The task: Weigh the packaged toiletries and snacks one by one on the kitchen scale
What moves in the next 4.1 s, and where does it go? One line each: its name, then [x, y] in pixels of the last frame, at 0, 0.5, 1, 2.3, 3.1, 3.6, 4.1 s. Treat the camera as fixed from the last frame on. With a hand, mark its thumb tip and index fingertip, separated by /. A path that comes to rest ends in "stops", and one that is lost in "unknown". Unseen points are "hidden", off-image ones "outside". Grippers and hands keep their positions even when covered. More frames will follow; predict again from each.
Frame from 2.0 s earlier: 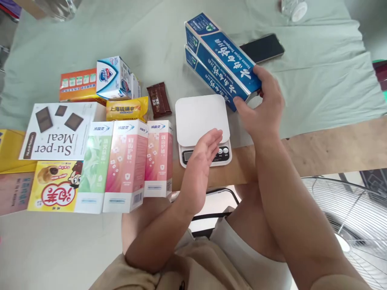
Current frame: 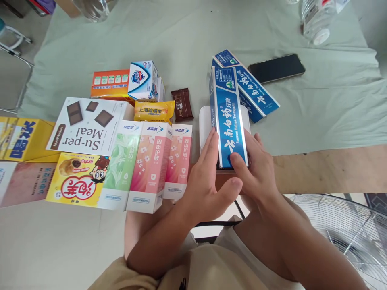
blue Yunnan Baiyao toothpaste box: [228, 118] [198, 90] [192, 71] [187, 79] stops
blue Yunnan Baiyao toothpaste box: [249, 86] [249, 86] [249, 86] [229, 81] [273, 87] [226, 130] [225, 130]
left hand: [242, 177]/[221, 129] [228, 199]/[201, 131] [188, 212]/[180, 143] [217, 193]/[202, 144] [249, 169]/[234, 131] [222, 170]/[206, 134] [227, 169]/[211, 135]
right hand: [230, 152]/[225, 134] [224, 129]/[218, 96] [200, 80]/[196, 64] [223, 96]/[220, 76] [271, 138]/[295, 112] [244, 164]/[246, 141] [237, 160]/[237, 139]

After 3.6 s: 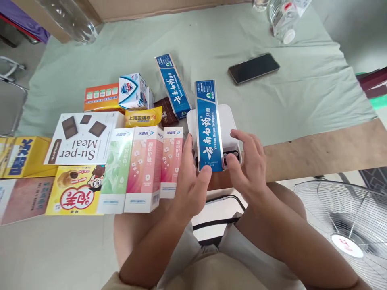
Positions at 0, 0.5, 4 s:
blue Yunnan Baiyao toothpaste box: [208, 126] [208, 126] [379, 151]
left hand: [208, 162]/[193, 133] [211, 160]/[197, 133] [298, 147]/[290, 143]
right hand: [228, 154]/[229, 134] [222, 152]/[221, 134] [370, 146]/[340, 130]

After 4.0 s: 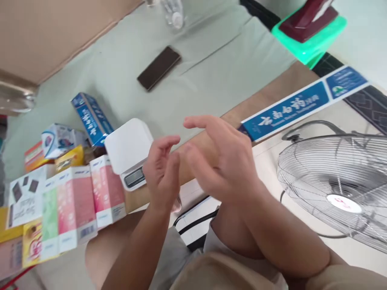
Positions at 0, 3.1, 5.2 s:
blue Yunnan Baiyao toothpaste box: [93, 119] [145, 143] [266, 90]
left hand: [168, 155]/[171, 149] [114, 191]/[128, 175] unknown
right hand: [188, 143]/[176, 130] [126, 191]/[143, 189] [219, 125]/[230, 106]

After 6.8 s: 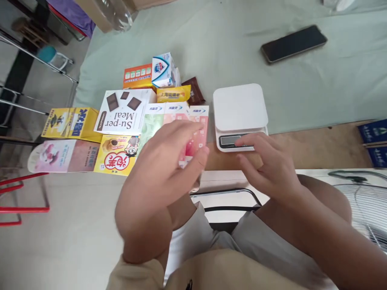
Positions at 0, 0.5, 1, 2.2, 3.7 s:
pink floral toothpaste box: [175, 117] [174, 129] [177, 129] [260, 96] [370, 78]
left hand: [201, 144]/[205, 129] [158, 146]/[174, 135] [171, 150]/[177, 130] [268, 143]/[261, 108] outside/[330, 106]
right hand: [240, 153]/[233, 148] [165, 181]/[166, 150] [184, 172]/[170, 147] [272, 137]/[269, 113] [355, 118]/[353, 95]

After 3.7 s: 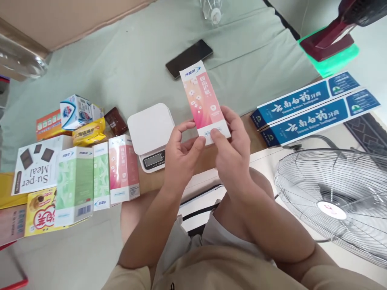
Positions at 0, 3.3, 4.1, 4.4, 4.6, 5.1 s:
pink floral toothpaste box: [204, 103] [249, 124] stops
pink floral toothpaste box: [123, 168] [123, 168] [123, 168] [123, 171] [118, 177] [131, 155]
left hand: [211, 134]/[197, 126] [213, 156]/[204, 142] [106, 216]/[103, 200] [101, 224]/[102, 205] [86, 233]/[91, 211] [97, 223]/[114, 178]
right hand: [215, 131]/[218, 109] [208, 148]/[197, 143] [134, 199]/[119, 193] [133, 200]/[119, 199] [125, 209]/[110, 208] [133, 193]/[117, 195]

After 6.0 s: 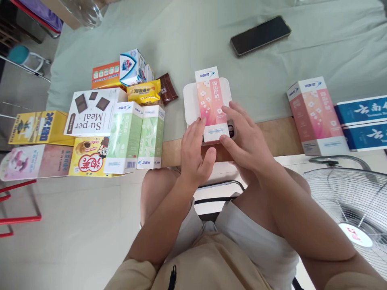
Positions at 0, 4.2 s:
pink floral toothpaste box: [212, 106] [307, 111]
left hand: [214, 151]/[208, 118] [247, 157]/[257, 160]

